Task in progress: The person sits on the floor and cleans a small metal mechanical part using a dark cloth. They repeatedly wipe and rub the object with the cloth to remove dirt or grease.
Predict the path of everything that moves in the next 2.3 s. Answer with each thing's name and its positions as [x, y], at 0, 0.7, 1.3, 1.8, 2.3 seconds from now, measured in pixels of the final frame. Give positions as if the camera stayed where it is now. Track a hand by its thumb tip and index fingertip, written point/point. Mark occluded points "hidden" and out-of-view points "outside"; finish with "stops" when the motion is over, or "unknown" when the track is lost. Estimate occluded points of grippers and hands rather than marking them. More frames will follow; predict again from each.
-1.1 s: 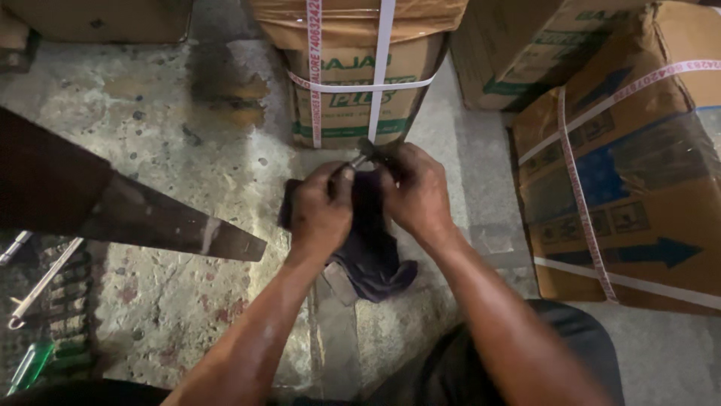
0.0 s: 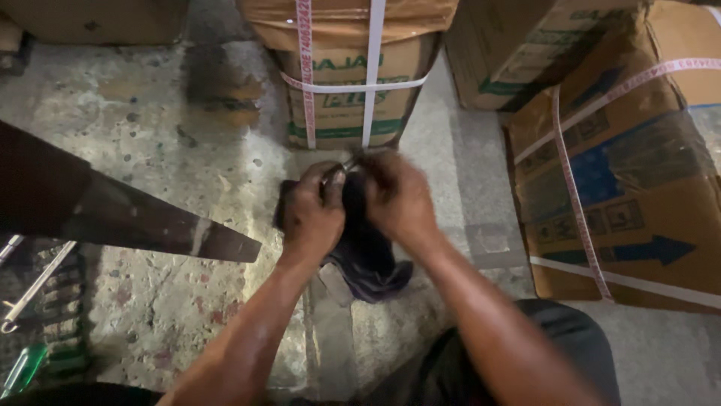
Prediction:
small cylindrical metal part: [345, 168] [336, 162] [343, 196] [336, 206] [334, 212]
small dark piece of cloth: [366, 165] [366, 156] [388, 190] [369, 195] [363, 202]
left hand: [341, 174]/[340, 165] [336, 172]/[334, 165] [330, 202]/[328, 194] [331, 218]/[323, 211] [333, 217]/[321, 214]
right hand: [368, 183]/[364, 168] [367, 180]/[365, 168] [390, 188]/[390, 181] [367, 198]/[370, 191] [356, 209]/[345, 193]

